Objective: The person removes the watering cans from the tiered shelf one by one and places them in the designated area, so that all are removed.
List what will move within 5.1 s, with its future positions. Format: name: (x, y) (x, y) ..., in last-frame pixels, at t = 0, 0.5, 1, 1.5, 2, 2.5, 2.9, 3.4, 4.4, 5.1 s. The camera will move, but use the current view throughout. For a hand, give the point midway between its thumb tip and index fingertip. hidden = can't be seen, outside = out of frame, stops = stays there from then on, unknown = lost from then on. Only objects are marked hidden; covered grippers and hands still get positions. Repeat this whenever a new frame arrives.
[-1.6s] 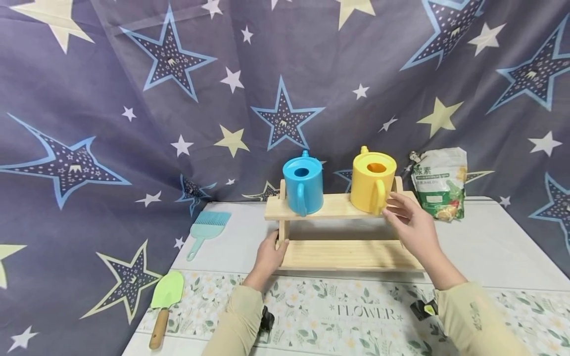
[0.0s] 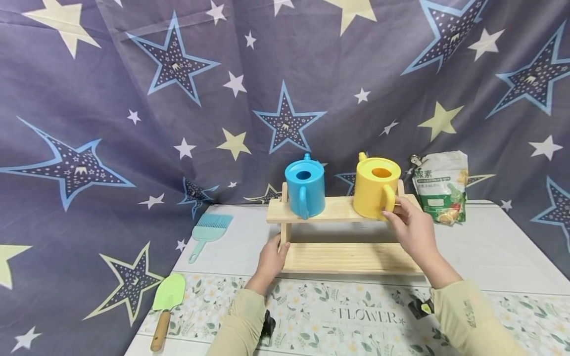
yellow watering can: (377, 188) (386, 190) (399, 193) (417, 199) (435, 205) (454, 210) (464, 215) (464, 223) (456, 234) (450, 238)
right hand: (379, 206) (388, 209) (403, 214) (423, 221) (442, 229) (461, 236) (474, 239) (475, 244) (464, 252) (458, 255)

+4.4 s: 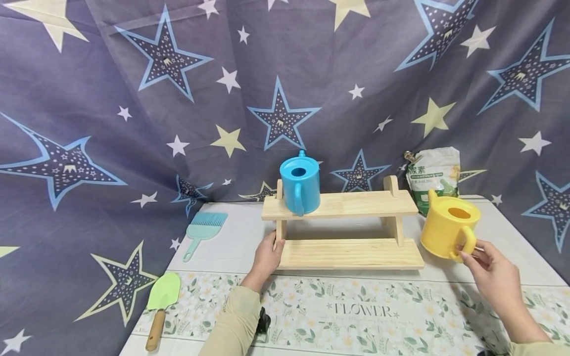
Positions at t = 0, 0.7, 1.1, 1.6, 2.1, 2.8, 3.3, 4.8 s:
right hand: (456, 247) (451, 249) (447, 251) (445, 259) (444, 262) (455, 253) (457, 236) (392, 223)

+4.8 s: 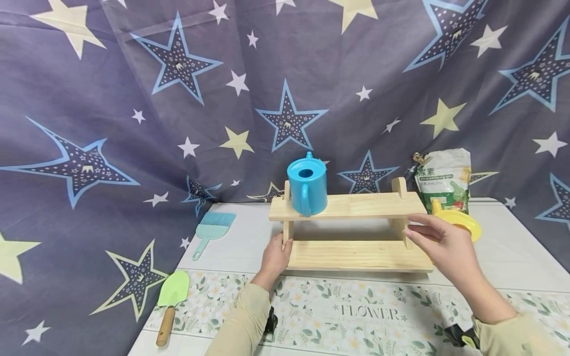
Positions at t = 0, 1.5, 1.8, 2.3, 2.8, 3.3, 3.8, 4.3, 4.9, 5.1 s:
right hand: (399, 224) (362, 220) (358, 220) (348, 217) (334, 215) (323, 214) (312, 212) (303, 212) (300, 210) (299, 209)

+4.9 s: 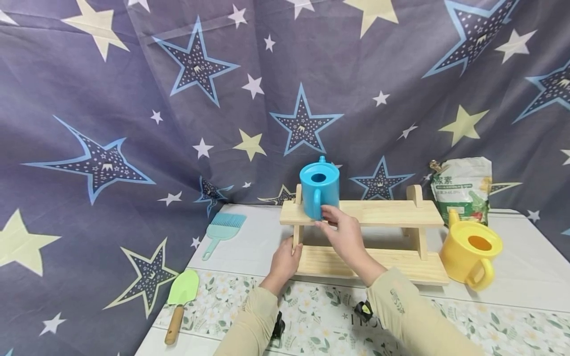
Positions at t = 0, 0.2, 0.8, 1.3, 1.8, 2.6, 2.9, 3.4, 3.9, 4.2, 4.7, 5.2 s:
blue watering can: (320, 191) (320, 191) (320, 190) (319, 192) (322, 194) (325, 196) (334, 196) (345, 197) (365, 200) (377, 200) (393, 201) (405, 201)
right hand: (311, 214) (311, 213) (311, 214) (315, 213) (327, 211) (337, 210) (344, 211) (358, 214) (378, 217) (390, 218) (407, 221) (420, 223)

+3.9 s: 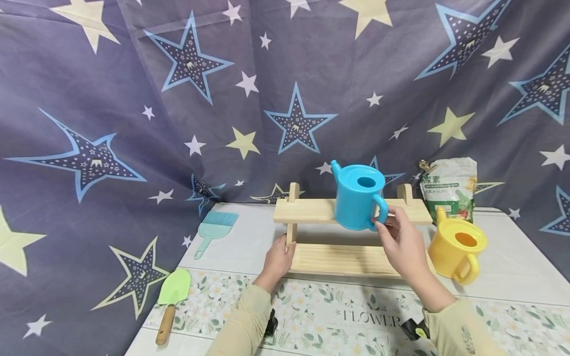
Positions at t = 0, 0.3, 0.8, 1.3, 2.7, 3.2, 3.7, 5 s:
blue watering can: (359, 198) (370, 199) (386, 199) (397, 199) (448, 206) (466, 208) (487, 210) (533, 217)
right hand: (371, 215) (383, 216) (399, 219) (411, 221) (466, 231) (488, 231) (510, 234) (555, 240)

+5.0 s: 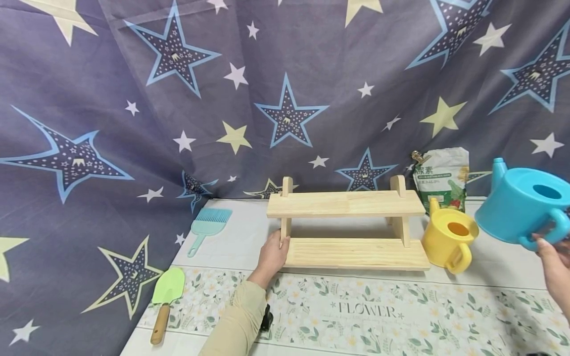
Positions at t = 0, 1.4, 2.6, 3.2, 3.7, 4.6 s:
blue watering can: (524, 207) (528, 223) (510, 237) (504, 242) (500, 246) (500, 248)
right hand: (544, 228) (549, 246) (526, 262) (515, 265) (510, 271) (509, 276)

